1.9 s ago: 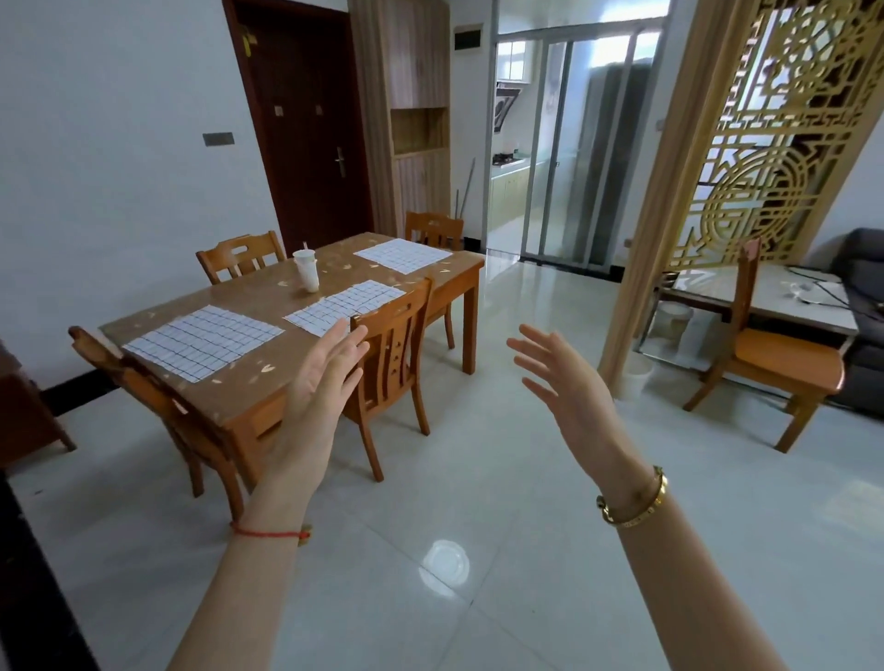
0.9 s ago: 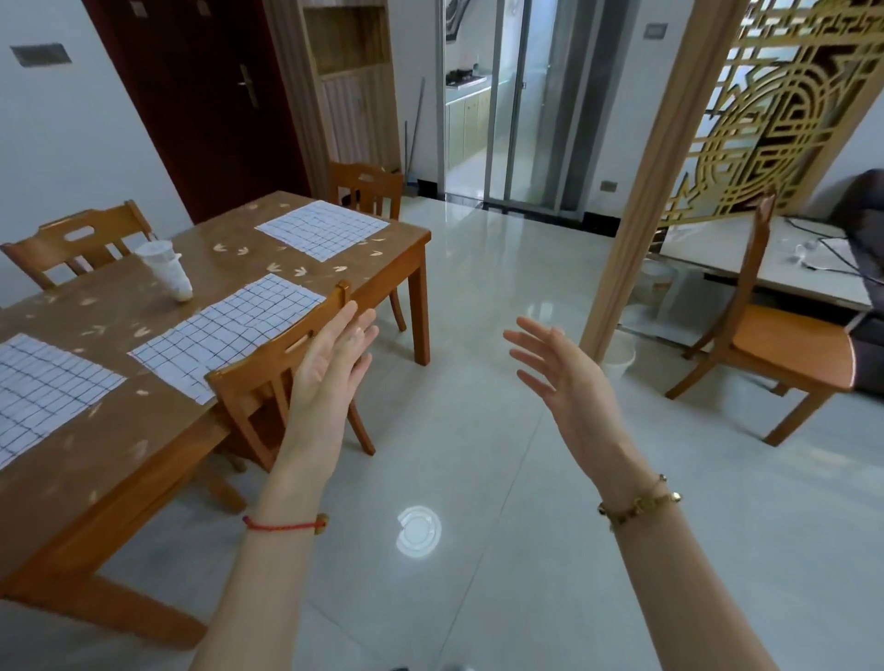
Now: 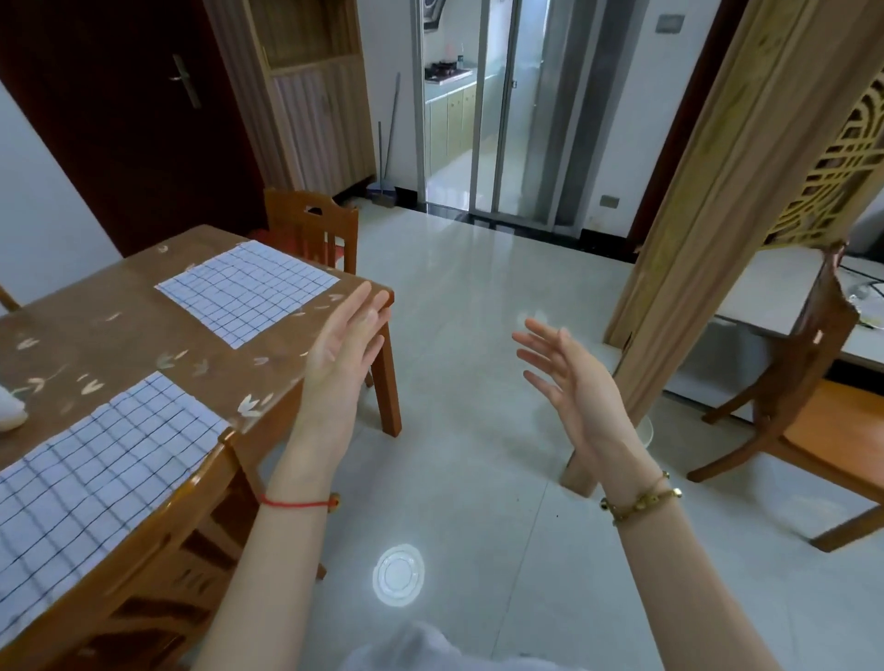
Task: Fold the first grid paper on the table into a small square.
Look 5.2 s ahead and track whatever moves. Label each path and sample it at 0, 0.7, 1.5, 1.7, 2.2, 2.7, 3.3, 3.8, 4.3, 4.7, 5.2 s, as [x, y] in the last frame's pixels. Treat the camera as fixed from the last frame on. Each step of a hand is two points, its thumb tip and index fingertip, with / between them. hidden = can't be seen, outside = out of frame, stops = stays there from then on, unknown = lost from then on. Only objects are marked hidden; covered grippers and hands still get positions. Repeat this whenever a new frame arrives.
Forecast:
left hand: [378, 306]/[380, 282] [465, 169]/[462, 164] [414, 129]/[411, 125] [395, 113]/[390, 112] [358, 108]/[348, 112] [321, 103]/[312, 103] [304, 111]/[293, 116] [281, 131]/[269, 137] [275, 144]/[264, 152] [274, 154]/[264, 161] [293, 231]/[292, 239]
right hand: [560, 331]/[526, 323] [565, 186]/[545, 187] [485, 127]/[472, 131] [460, 113]/[448, 117] [407, 106]/[396, 110] [349, 90]/[340, 96] [300, 102]/[294, 109] [255, 120]/[253, 128] [233, 134]/[232, 143] [224, 145]/[225, 155] [208, 210]/[212, 221]

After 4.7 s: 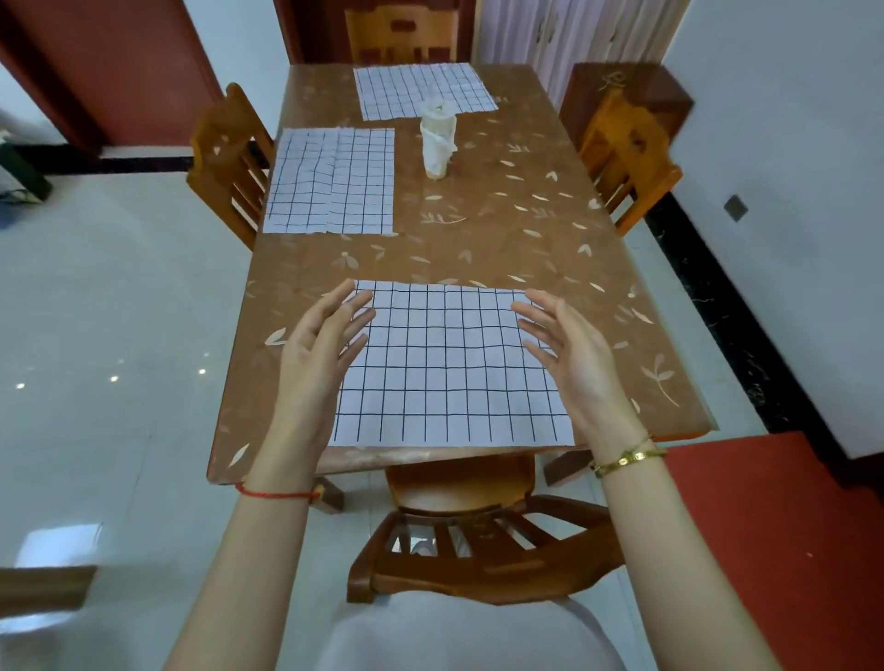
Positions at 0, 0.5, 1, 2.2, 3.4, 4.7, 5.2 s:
white grid paper: [446, 360] [446, 360] [448, 364] [450, 378] [465, 314] [456, 344] [454, 367]
left hand: [350, 304]/[354, 282] [327, 345]/[315, 333] [339, 402]/[317, 398] [320, 360]/[310, 363] [353, 160]/[349, 157] [381, 322]/[385, 322] [372, 401]/[392, 399]
right hand: [553, 300]/[524, 295] [455, 262]/[440, 266] [359, 285]/[360, 280] [438, 287]/[447, 280] [594, 192]/[594, 195] [552, 325]/[551, 323] [557, 389]/[539, 392]

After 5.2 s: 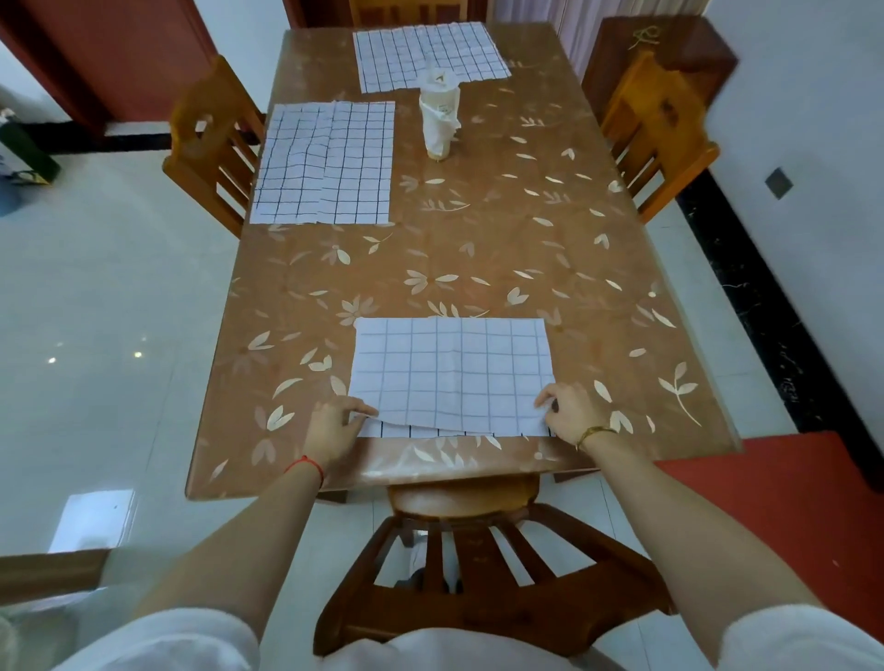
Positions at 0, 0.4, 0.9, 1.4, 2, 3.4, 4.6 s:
left hand: [355, 418]/[377, 416] [353, 379]/[368, 356] [382, 354]/[380, 322] [381, 357]/[381, 322] [376, 360]/[355, 348] [372, 391]/[364, 398] [477, 403]/[467, 370]
right hand: [560, 408]/[539, 411] [508, 372]/[497, 362] [400, 341]/[400, 320] [470, 343]/[477, 320] [515, 345]/[536, 317] [447, 393]/[450, 360] [491, 372]/[487, 393]

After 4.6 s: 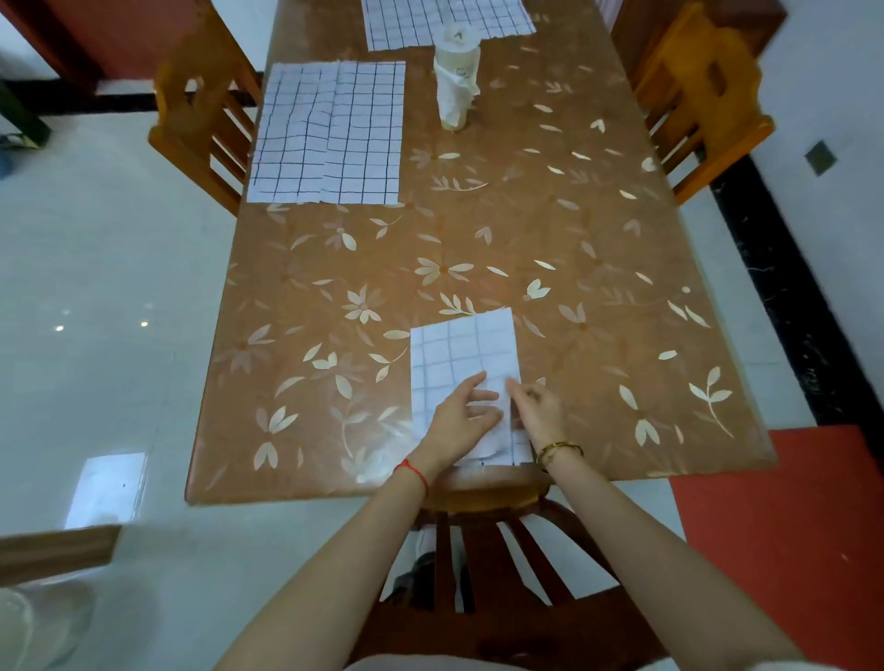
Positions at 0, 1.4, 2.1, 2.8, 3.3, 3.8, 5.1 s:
white grid paper: [467, 385] [467, 398] [471, 396] [469, 398] [468, 399] [469, 399] [461, 433]
left hand: [495, 415]/[484, 376] [413, 368]/[418, 330] [425, 369]/[420, 334] [394, 472]/[411, 437] [406, 443]/[419, 416] [411, 432]/[425, 404] [421, 451]/[424, 406]
right hand: [510, 379]/[504, 401] [449, 363]/[449, 338] [495, 355]/[504, 328] [480, 363]/[480, 339] [493, 345]/[481, 324] [501, 343]/[497, 341] [471, 430]/[465, 396]

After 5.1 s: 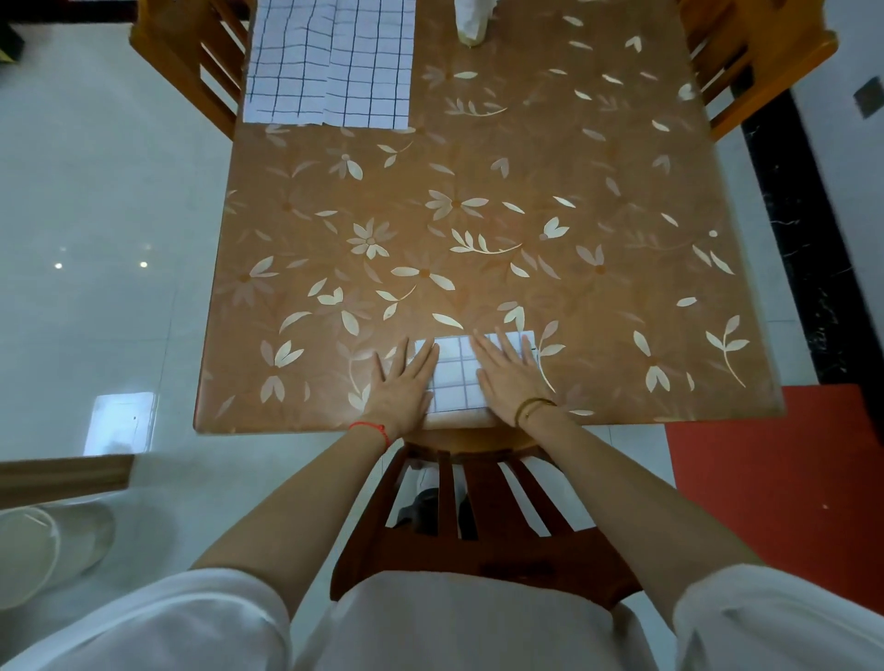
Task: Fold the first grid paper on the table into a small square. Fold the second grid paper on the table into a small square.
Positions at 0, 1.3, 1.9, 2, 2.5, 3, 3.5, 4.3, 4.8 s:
white grid paper: [470, 372] [479, 376] [475, 372] [475, 373] [557, 362] [711, 376] [721, 377] [745, 382] [745, 382]
left hand: [428, 389]/[433, 345] [433, 442]/[436, 398] [425, 394]/[416, 389] [424, 396]/[423, 396] [500, 380]/[488, 367] [646, 398]/[636, 382] [673, 400]/[648, 379] [796, 346]/[785, 332] outside
right hand: [480, 369]/[475, 336] [548, 415]/[532, 407] [520, 363]/[532, 368] [521, 362]/[531, 366] [609, 354]/[619, 354] [752, 369]/[768, 365] [773, 377]/[777, 367] outside/[873, 358] outside

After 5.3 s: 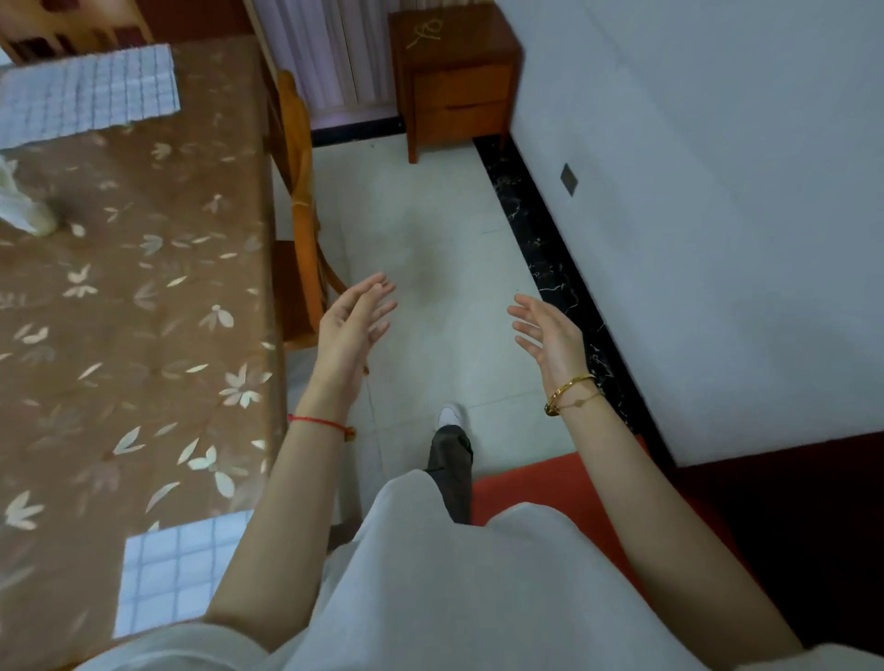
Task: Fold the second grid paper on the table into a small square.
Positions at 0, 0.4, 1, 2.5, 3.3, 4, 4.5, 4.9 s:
left hand: [380, 286]/[384, 277] [399, 121]/[408, 120] outside/[394, 4] outside outside outside outside outside
right hand: [528, 304]/[514, 299] [523, 148]/[511, 150] [483, 14]/[473, 21] outside outside outside outside outside

